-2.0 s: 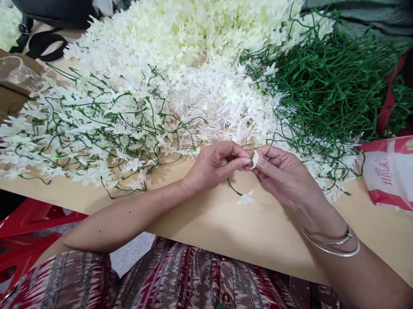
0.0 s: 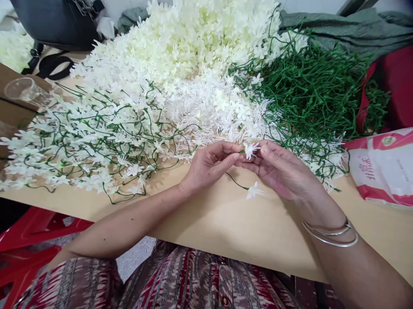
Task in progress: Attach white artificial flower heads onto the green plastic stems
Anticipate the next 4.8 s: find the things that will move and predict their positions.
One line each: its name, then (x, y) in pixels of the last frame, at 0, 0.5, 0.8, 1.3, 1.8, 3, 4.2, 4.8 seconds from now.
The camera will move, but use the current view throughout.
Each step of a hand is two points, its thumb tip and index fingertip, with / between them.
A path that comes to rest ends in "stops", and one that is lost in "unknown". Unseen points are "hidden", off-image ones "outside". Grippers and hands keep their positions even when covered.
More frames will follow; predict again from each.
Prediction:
white flower head: hidden hidden hidden (227, 133) (238, 145) (245, 159) (281, 137) (228, 182)
left hand: (250, 159)/(245, 155) (192, 126)/(177, 102) (226, 147)/(226, 142) (226, 131)/(223, 132) (236, 144)/(233, 144) (250, 161)/(244, 162) (226, 157)/(225, 155) (261, 139)/(256, 134)
right hand: (259, 147)/(253, 149) (252, 153)/(250, 153) (241, 160)/(242, 160) (238, 157)/(236, 161) (250, 156)/(252, 154) (245, 160)/(246, 160) (281, 137)/(286, 141) (232, 183)/(230, 190)

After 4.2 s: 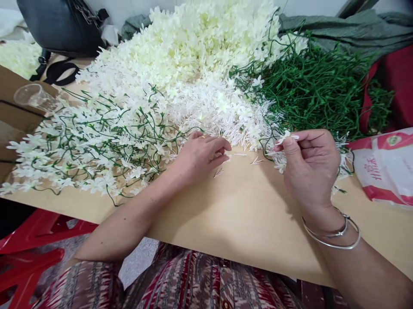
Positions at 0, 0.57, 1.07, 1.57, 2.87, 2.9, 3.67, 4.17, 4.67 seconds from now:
white flower head: (284, 137) (231, 183) (241, 169) (262, 150) (253, 157) (252, 157) (247, 159) (251, 160) (250, 164)
thin green plastic stem: hidden hidden (243, 112) (243, 135) (242, 168) (241, 168) (238, 170) (232, 181) (229, 182)
left hand: (228, 158)/(227, 156) (263, 139)/(258, 135) (231, 126)/(233, 123) (234, 141)/(228, 142) (257, 156)/(243, 162) (256, 157)/(242, 162) (252, 159)/(240, 164) (254, 156)/(241, 163) (255, 160)/(242, 166)
right hand: (283, 137)/(289, 141) (234, 184)/(233, 191) (247, 171)/(243, 176) (261, 152)/(264, 154) (252, 155)/(255, 159) (251, 156)/(254, 160) (245, 157)/(250, 162) (247, 160)/(248, 160) (246, 163)/(251, 166)

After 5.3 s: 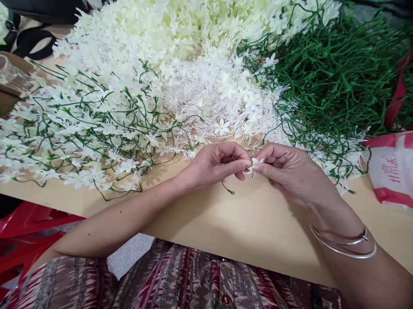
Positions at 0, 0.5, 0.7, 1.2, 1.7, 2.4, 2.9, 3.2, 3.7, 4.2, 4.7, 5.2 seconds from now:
white flower head: (253, 165) (253, 160) (258, 151) (248, 186) stops
thin green plastic stem: (225, 185) (229, 187) (234, 175) (220, 192) (220, 181) stops
white flower head: hidden hidden hidden hidden (244, 149) (258, 151) (255, 149) (255, 147) (259, 149) (258, 152) (260, 149) (266, 154)
left hand: (259, 168)/(247, 169) (265, 164)/(248, 164) (267, 154)/(249, 152) (252, 176)/(253, 176) (237, 148)/(235, 152) (276, 160)/(247, 159) (275, 158)/(249, 156) (274, 158)/(246, 149) (272, 159)/(255, 151) (265, 153)/(252, 151) (262, 156)/(255, 153) (265, 160)/(261, 158)
right hand: (247, 169)/(257, 168) (245, 164)/(257, 161) (256, 164)/(265, 160) (265, 158)/(266, 166) (262, 149)/(267, 150) (262, 155)/(263, 157) (257, 155)/(260, 159) (257, 152)/(261, 156) (256, 156)/(257, 158) (256, 153)/(259, 155) (256, 154)/(261, 155) (262, 155)/(267, 159)

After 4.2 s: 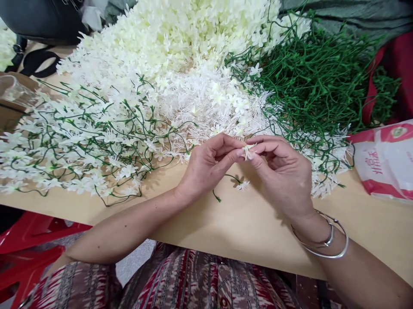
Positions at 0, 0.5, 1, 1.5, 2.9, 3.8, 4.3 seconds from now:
white flower head: (248, 152) (250, 148) (255, 153) (257, 150) (247, 148) (250, 147) (252, 154)
left hand: (253, 152)/(243, 151) (251, 155)/(246, 153) (254, 158)/(251, 157) (258, 160)/(251, 152) (252, 152)/(243, 150) (253, 156)/(247, 155) (253, 160)/(250, 158)
right hand: (246, 153)/(250, 154) (247, 154)/(251, 155) (252, 154)/(256, 157) (248, 154)/(261, 156) (248, 149)/(249, 151) (246, 152)/(255, 151) (252, 154)/(253, 162)

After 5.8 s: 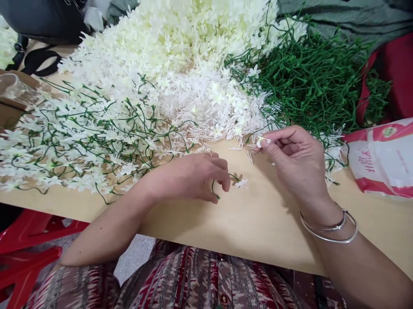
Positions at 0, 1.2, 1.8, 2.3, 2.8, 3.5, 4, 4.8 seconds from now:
white flower head: (242, 183) (243, 183) (242, 182) (243, 182) (234, 183) (241, 191) (241, 193) (217, 138)
thin green plastic stem: (214, 184) (224, 175) (223, 175) (223, 177) (221, 175) (224, 179) (223, 181) (192, 147)
white flower head: (261, 142) (245, 158) (242, 159) (241, 159) (245, 156) (244, 161) (241, 162) (172, 112)
left hand: (217, 196)/(224, 195) (246, 158)/(240, 159) (243, 161)/(239, 149) (239, 162)/(234, 154) (244, 161)/(237, 154) (242, 161)/(239, 164) (248, 164)/(239, 166) (178, 103)/(203, 115)
right hand: (260, 141)/(265, 142) (242, 158)/(245, 159) (241, 158)/(241, 159) (238, 160)/(239, 162) (240, 155)/(241, 156) (240, 159)/(243, 161) (236, 163)/(244, 162) (256, 143)/(249, 144)

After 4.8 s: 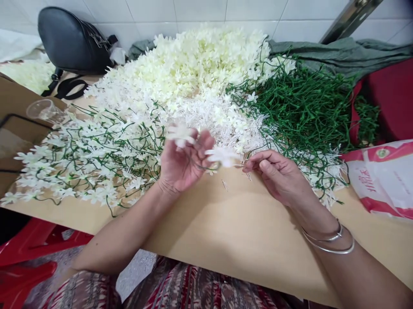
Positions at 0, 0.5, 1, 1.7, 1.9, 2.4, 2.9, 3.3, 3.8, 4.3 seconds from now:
white flower head: hidden hidden hidden hidden (235, 157) (240, 162) (240, 162) (239, 164) (243, 161) (240, 160)
left hand: (187, 127)/(208, 136) (169, 119)/(206, 121) (232, 160)/(235, 131) (223, 149)/(226, 146) (227, 153)/(228, 152) (237, 164)/(235, 163) (232, 162)/(236, 162) stops
right hand: (257, 162)/(251, 162) (238, 183)/(236, 177) (227, 177)/(231, 155) (238, 163)/(244, 146) (238, 164)/(238, 150) (243, 163)/(235, 161) (243, 164)/(236, 161) (241, 165)/(236, 164) (247, 163)/(243, 161) (247, 161)/(244, 161)

